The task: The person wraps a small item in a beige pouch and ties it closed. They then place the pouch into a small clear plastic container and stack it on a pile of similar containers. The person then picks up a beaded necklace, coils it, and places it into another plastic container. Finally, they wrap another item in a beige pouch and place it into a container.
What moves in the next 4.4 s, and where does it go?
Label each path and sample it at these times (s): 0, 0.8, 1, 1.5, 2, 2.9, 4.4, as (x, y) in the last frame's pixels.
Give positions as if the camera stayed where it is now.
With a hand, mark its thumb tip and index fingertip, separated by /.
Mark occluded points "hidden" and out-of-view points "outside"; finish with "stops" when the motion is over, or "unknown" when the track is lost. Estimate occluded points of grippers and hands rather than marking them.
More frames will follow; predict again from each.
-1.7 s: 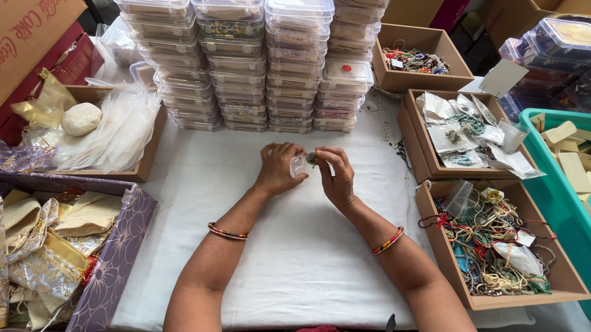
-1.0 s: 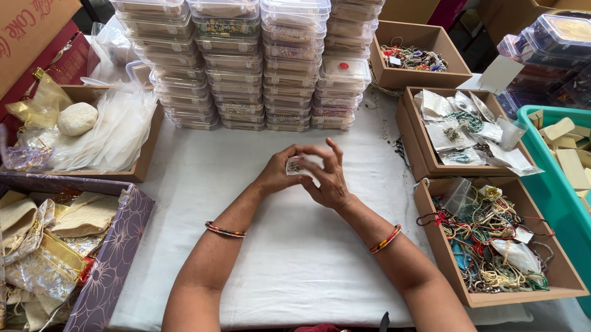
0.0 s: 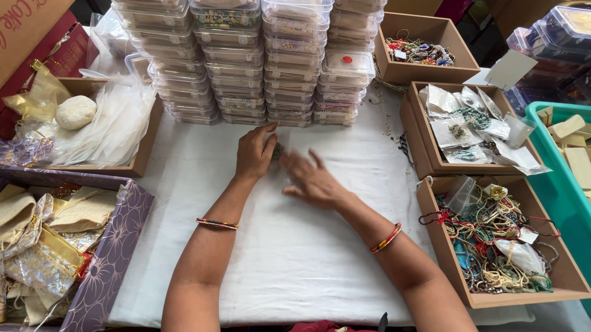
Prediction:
small clear plastic bag of green beads: (278, 152) (292, 169) (289, 167) (295, 156) (308, 147) (303, 154) (302, 160)
left hand: (276, 137)/(275, 123) (289, 151)/(282, 129) (282, 144)/(283, 137) (284, 146)/(286, 144) (289, 152)/(287, 144) (294, 158)/(284, 133) (287, 151)/(283, 139)
right hand: (288, 184)/(292, 150) (307, 154)/(315, 160) (299, 164)/(301, 165) (305, 156)/(308, 145) (299, 164)/(303, 148) (308, 160)/(322, 145) (316, 147)/(330, 130)

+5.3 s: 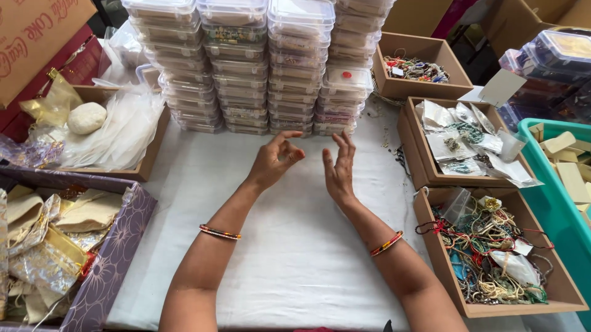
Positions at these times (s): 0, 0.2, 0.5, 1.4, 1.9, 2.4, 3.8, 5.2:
small clear plastic bag of green beads: (286, 154) (289, 180) (285, 178) (274, 170) (273, 172) (275, 172) (306, 191) (306, 171)
beige drawstring pouch: (90, 209) (90, 209) (90, 209) (90, 209) (90, 209) (76, 204) (290, 143) (295, 144)
left hand: (299, 147)/(297, 135) (302, 165)/(300, 142) (312, 186)/(304, 152) (140, 147)/(124, 140) (14, 197)/(10, 190) (58, 190)/(58, 188) (296, 166)/(294, 152) (295, 163)/(303, 153)
right hand: (323, 151)/(332, 134) (333, 148)/(340, 130) (330, 150)/(337, 133) (282, 190)/(282, 169) (282, 192)/(283, 170) (284, 192)/(284, 170) (306, 187)/(307, 176) (308, 160)/(309, 156)

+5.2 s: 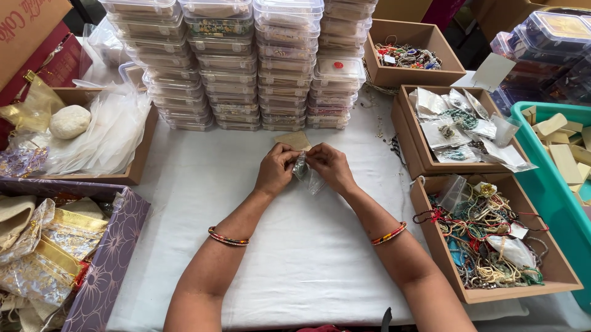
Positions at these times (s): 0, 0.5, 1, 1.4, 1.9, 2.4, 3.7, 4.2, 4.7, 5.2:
beige drawstring pouch: (294, 144) (296, 143) (297, 144) (296, 144) (290, 146) (295, 151) (305, 152) (302, 155) (304, 156) (300, 153)
left hand: (295, 164)/(303, 153) (292, 166)/(299, 158) (289, 161)/(289, 152) (289, 162)/(289, 149) (289, 162)/(292, 150) (292, 165)/(292, 154) (303, 172)/(290, 140) (297, 168)/(296, 144) (299, 170)/(299, 153) (295, 162)/(296, 160)
right hand: (308, 160)/(308, 155) (300, 170)/(303, 163) (299, 168)/(301, 160) (305, 173)/(299, 157) (294, 178)/(292, 158) (306, 178)/(305, 154) (307, 164)/(308, 156) (309, 168)/(309, 154) (309, 168)/(312, 156) (308, 163)/(310, 155)

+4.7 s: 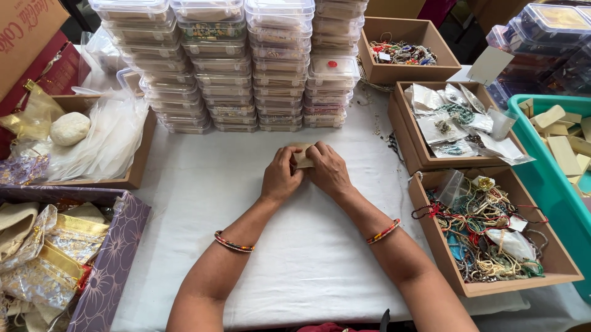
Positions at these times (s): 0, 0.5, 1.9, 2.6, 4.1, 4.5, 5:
beige drawstring pouch: (303, 155) (299, 152) (295, 165) (289, 160) (283, 162) (286, 155) (285, 161)
left hand: (299, 169)/(298, 152) (294, 162)/(295, 159) (281, 153)/(277, 138) (284, 150)/(271, 152) (266, 171)/(268, 165) (282, 169)/(281, 160) (292, 178)/(285, 168)
right hand: (309, 167)/(311, 155) (307, 162)/(309, 154) (298, 166)/(302, 141) (305, 156)/(309, 144) (292, 170)/(289, 162) (292, 184)/(283, 178) (300, 156)/(300, 158)

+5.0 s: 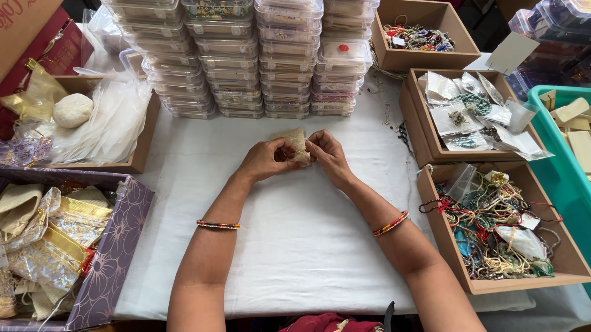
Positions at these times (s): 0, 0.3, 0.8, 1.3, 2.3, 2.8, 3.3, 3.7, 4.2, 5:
beige drawstring pouch: (293, 148) (292, 148) (294, 145) (294, 145) (296, 152) (299, 154) (296, 158) (302, 161) (303, 157) (301, 155)
left hand: (299, 166)/(292, 155) (294, 164)/(290, 157) (289, 156)/(288, 149) (286, 154)/(286, 142) (302, 162)/(295, 119) (303, 169)/(303, 125) (298, 166)/(304, 142) (298, 154)/(300, 143) (294, 151)/(295, 143) (293, 150)/(295, 143)
right hand: (308, 143)/(308, 145) (307, 151)/(301, 143) (298, 162)/(298, 157) (298, 173)/(291, 157) (303, 159)/(299, 133) (305, 160)/(302, 153) (309, 166)/(306, 160) (304, 164)/(302, 153) (307, 155)/(308, 140) (310, 154)/(312, 140)

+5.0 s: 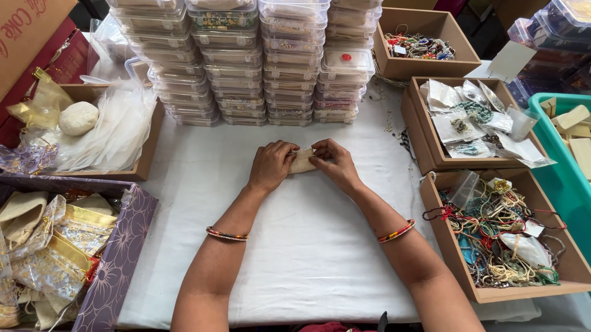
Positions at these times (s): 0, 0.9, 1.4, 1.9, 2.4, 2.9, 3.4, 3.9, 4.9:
beige drawstring pouch: (302, 161) (302, 166) (302, 166) (304, 157) (299, 152) (297, 148) (296, 148) (296, 145) (301, 155)
left hand: (294, 157)/(296, 150) (304, 164)/(297, 158) (300, 157)/(294, 156) (308, 163)/(303, 147) (298, 152)/(296, 149) (294, 148)/(295, 146) (292, 147)/(294, 145) (291, 146)/(294, 143) (297, 151)/(299, 147)
right hand: (311, 160)/(313, 147) (308, 164)/(306, 157) (308, 159)/(308, 154) (311, 159)/(314, 146) (316, 150)/(316, 138) (309, 156)/(310, 152) (303, 166)/(299, 154) (301, 163)/(306, 148) (310, 156)/(310, 151)

